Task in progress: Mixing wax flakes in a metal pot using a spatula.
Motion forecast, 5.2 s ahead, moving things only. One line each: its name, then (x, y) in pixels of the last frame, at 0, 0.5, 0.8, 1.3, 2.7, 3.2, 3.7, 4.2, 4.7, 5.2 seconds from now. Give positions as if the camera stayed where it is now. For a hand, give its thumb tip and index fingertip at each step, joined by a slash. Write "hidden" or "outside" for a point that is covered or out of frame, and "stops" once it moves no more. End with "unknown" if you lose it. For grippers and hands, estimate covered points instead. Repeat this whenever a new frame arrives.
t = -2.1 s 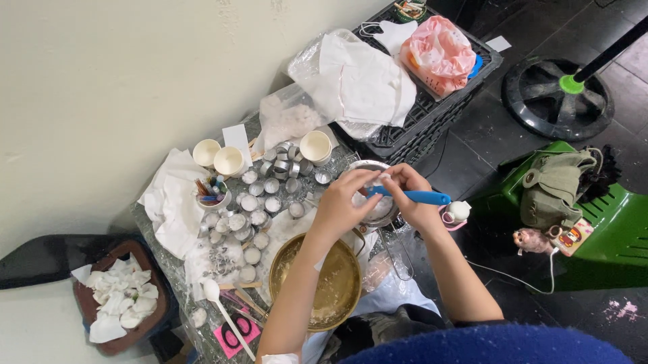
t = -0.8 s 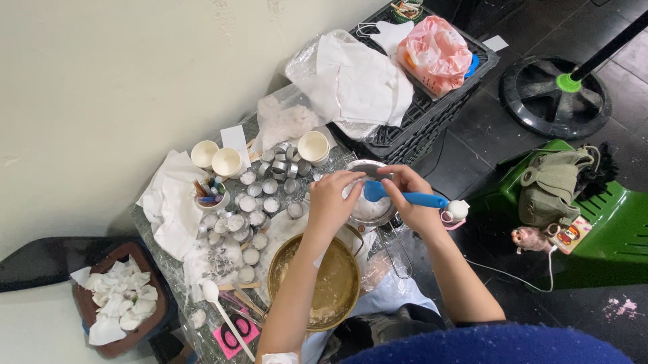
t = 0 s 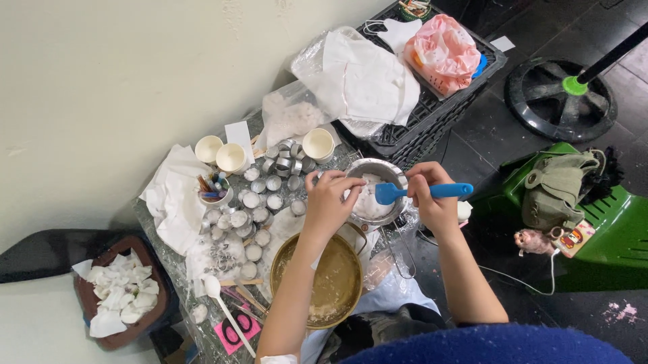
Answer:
blue silicone spatula: (423, 191) (412, 196) (418, 191) (422, 187) (402, 196) (412, 196) (422, 199) (427, 188) (405, 203) (404, 195)
left hand: (360, 187)/(362, 186) (360, 189)/(354, 196) (361, 191)/(360, 191) (409, 268)/(410, 243) (363, 238)/(353, 231) (363, 238)/(351, 231) (364, 238)/(349, 228) (363, 238)/(347, 229) (363, 235)/(350, 241) (364, 234)/(348, 242)
right hand: (416, 175)/(411, 175) (406, 181)/(399, 184) (412, 175)/(406, 179) (418, 170)/(412, 174) (395, 183)/(394, 194) (408, 183)/(403, 193) (419, 186)/(413, 197) (418, 176)/(418, 190) (397, 194)/(399, 208) (396, 186)/(400, 200)

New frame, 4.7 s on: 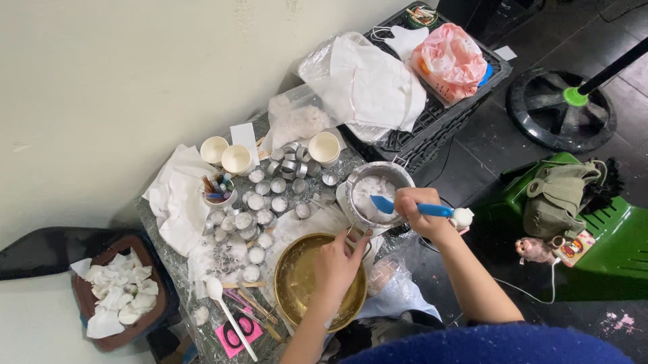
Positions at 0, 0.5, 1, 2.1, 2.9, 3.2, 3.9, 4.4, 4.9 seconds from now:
blue silicone spatula: (411, 207) (411, 199) (436, 194) (426, 187) (411, 204) (417, 196) (414, 196) (397, 197) (402, 204)
right hand: (404, 198)/(404, 212) (403, 190)/(406, 204) (439, 175)/(432, 197) (429, 168)/(421, 188) (408, 192)/(405, 209) (413, 180)/(409, 199) (410, 181)/(405, 198) (388, 186)/(394, 201) (395, 193)/(397, 209)

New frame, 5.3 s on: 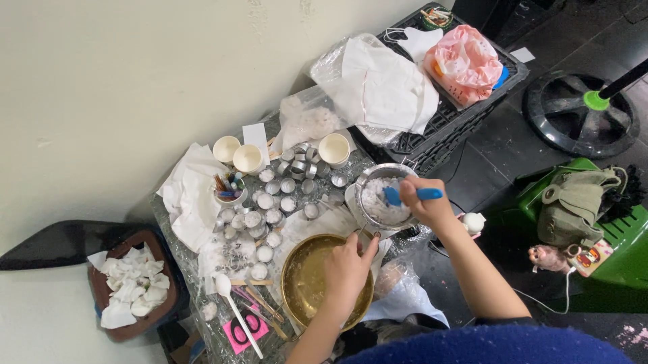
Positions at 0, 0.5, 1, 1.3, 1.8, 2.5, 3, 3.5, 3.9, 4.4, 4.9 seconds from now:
blue silicone spatula: (412, 195) (419, 201) (400, 205) (415, 193) (404, 195) (412, 192) (395, 199) (410, 199) (415, 200) (401, 206) (408, 213)
right hand: (404, 181)/(406, 199) (414, 188)/(413, 206) (391, 192)/(397, 210) (409, 180)/(412, 198) (394, 180)/(394, 197) (407, 175)/(403, 196) (387, 184)/(393, 200) (403, 184)/(400, 202) (407, 187)/(409, 203) (392, 196)/(398, 211) (400, 205)/(404, 218)

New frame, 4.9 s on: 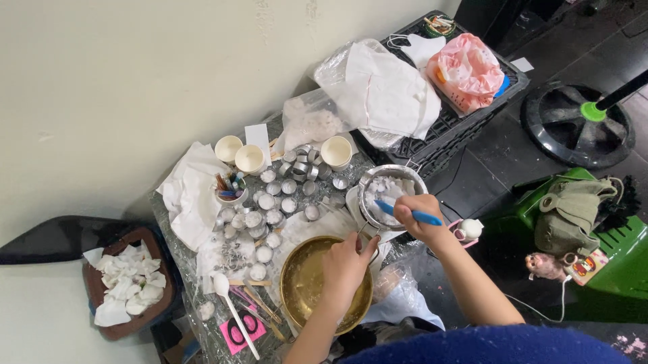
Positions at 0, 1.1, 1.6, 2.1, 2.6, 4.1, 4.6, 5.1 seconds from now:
blue silicone spatula: (407, 212) (401, 207) (415, 198) (400, 215) (398, 221) (421, 197) (430, 198) (418, 200)
right hand: (398, 205)/(402, 217) (390, 203)/(400, 210) (409, 184)/(409, 204) (389, 210)/(394, 219) (385, 220)/(392, 222) (414, 184)/(416, 201) (424, 186)/(422, 203) (412, 188)/(414, 207)

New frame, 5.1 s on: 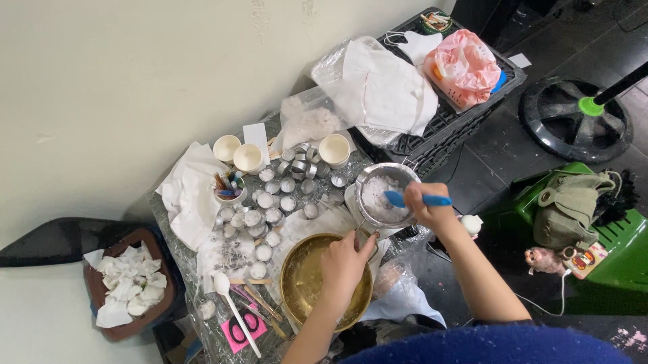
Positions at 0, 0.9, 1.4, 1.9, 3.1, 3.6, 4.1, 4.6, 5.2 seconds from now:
blue silicone spatula: (417, 199) (432, 201) (411, 201) (411, 192) (404, 186) (404, 189) (396, 192) (401, 190) (420, 180)
right hand: (411, 187)/(414, 206) (435, 184)/(427, 205) (407, 189)/(407, 207) (408, 176)/(408, 197) (397, 167)/(397, 187) (397, 171)/(396, 192) (389, 173)/(390, 192) (393, 170)/(392, 189) (416, 162)/(413, 185)

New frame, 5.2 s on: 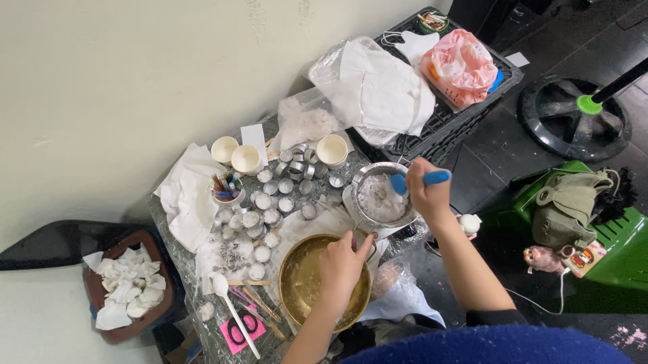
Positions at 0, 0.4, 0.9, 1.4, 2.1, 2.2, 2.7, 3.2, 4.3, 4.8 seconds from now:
blue silicone spatula: (419, 180) (409, 195) (438, 189) (413, 194) (405, 180) (417, 181) (427, 183) (435, 190) (435, 190) (414, 207)
left hand: (373, 237)/(353, 247) (374, 237)/(354, 247) (373, 237)/(353, 248) (375, 236)/(355, 246) (375, 236)/(354, 247) (374, 236)/(354, 247) (371, 238)/(352, 248) (367, 238)/(345, 234) (369, 241)/(354, 227) (370, 243)/(357, 224)
right hand: (415, 163)/(412, 185) (400, 180)/(403, 201) (440, 172)/(434, 193) (406, 180)/(404, 198) (393, 165)/(396, 180) (407, 163)/(408, 182) (421, 167)/(420, 185) (435, 193)/(450, 169) (436, 218)/(447, 193) (421, 206)/(416, 201)

